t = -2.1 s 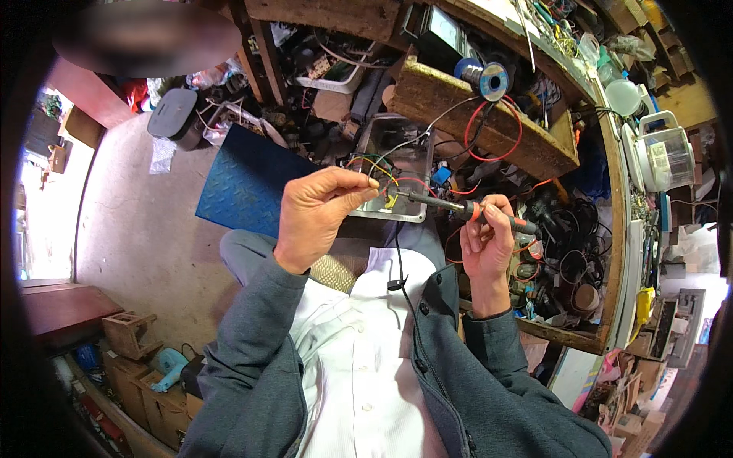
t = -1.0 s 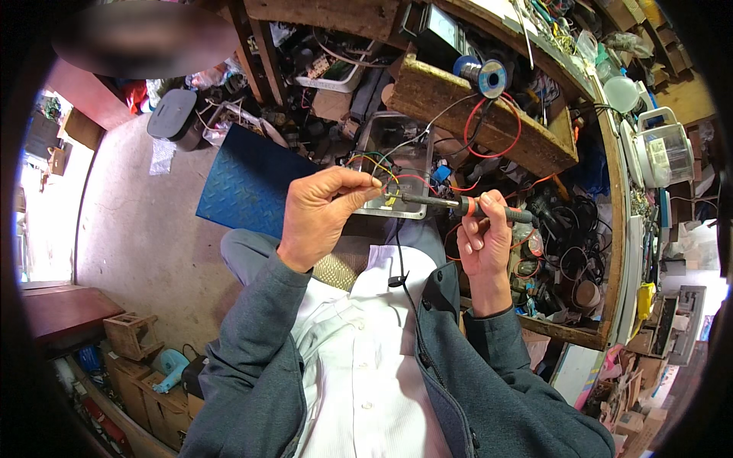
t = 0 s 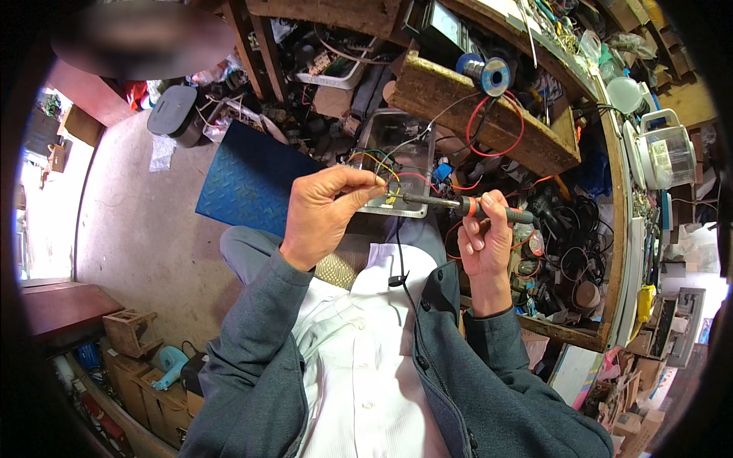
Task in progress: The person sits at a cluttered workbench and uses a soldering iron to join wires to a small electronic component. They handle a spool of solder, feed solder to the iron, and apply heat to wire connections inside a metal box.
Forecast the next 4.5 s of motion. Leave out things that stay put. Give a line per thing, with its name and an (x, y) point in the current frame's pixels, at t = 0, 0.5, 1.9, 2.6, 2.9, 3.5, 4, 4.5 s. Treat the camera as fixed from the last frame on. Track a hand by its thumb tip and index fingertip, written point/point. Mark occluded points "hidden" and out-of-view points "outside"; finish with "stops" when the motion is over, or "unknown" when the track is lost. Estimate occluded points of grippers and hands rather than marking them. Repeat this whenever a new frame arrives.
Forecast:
grey and orange soldering iron: (468, 206) (468, 207) (469, 206) (453, 201) (447, 192) (423, 178) (418, 179) (416, 178)
left hand: (376, 193)/(378, 182) (374, 194)/(376, 184) (368, 190)/(367, 186) (372, 199)/(372, 194) (374, 200)/(377, 195) stops

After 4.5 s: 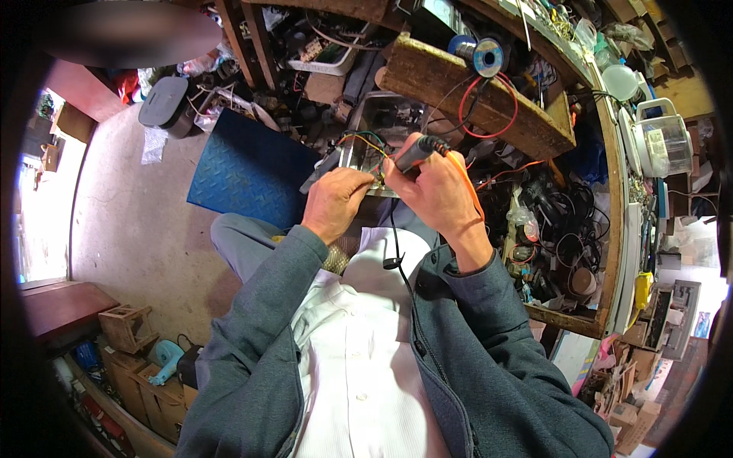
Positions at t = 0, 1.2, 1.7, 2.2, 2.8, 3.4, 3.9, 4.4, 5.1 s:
grey and orange soldering iron: (408, 158) (398, 155) (399, 155) (396, 153) (397, 152) (397, 153) (398, 153) (397, 153) (383, 149)
right hand: (388, 167)/(408, 166) (383, 166)/(401, 162) (383, 166)/(401, 162) (382, 167)/(399, 159) (382, 166)/(401, 160) (382, 164)/(400, 159) (382, 166)/(400, 160) (382, 165)/(400, 161) (375, 166)/(388, 153)

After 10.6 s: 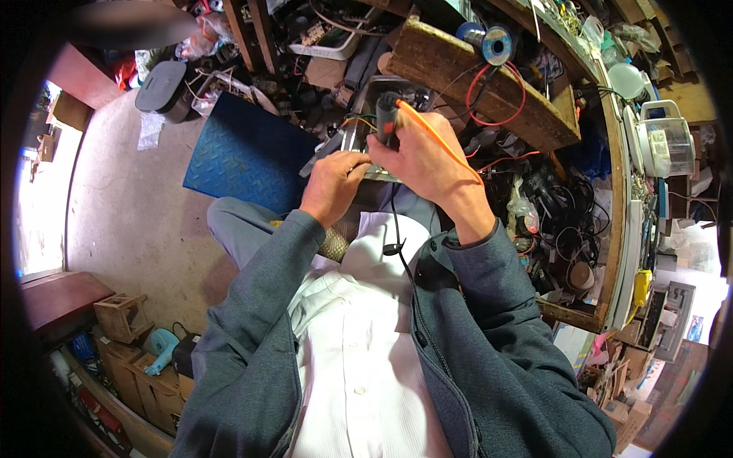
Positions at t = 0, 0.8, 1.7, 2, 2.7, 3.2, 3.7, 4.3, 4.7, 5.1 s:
right hand: (378, 143)/(390, 128) (385, 140)/(397, 132) (383, 139)/(395, 129) (380, 139)/(389, 124) (369, 140)/(374, 123) (372, 139)/(377, 122) (371, 140)/(378, 121) (373, 140)/(381, 124) (370, 139)/(387, 128) (379, 140)/(388, 125)

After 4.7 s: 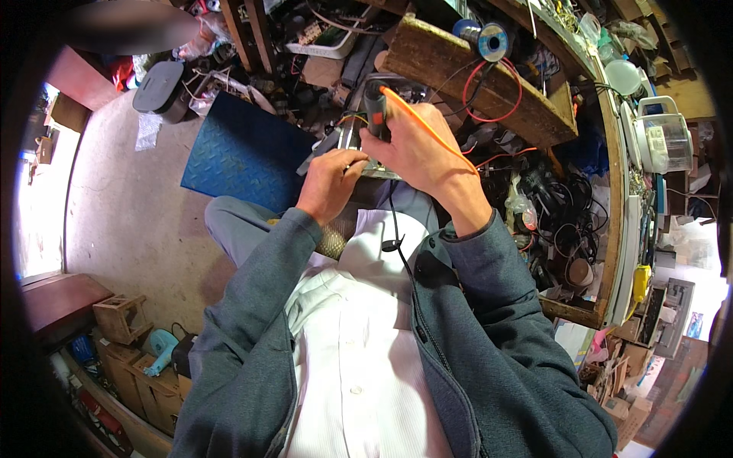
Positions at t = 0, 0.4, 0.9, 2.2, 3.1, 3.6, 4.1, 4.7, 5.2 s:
grey and orange soldering iron: (374, 116) (384, 114) (390, 116) (395, 117) (396, 117) (392, 116) stops

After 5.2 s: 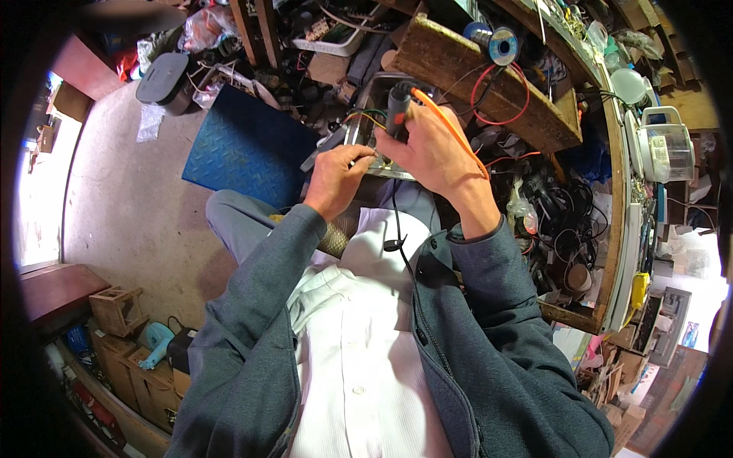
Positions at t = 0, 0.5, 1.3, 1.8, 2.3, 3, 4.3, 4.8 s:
grey and orange soldering iron: (396, 116) (398, 115) (399, 114) (399, 114) (388, 114) (387, 113) (374, 111) (377, 109)
right hand: (385, 135)/(395, 124) (385, 136)/(395, 124) (384, 133)/(396, 125) (388, 133)/(398, 125) (379, 135)/(390, 119) (377, 136)/(387, 117) stops

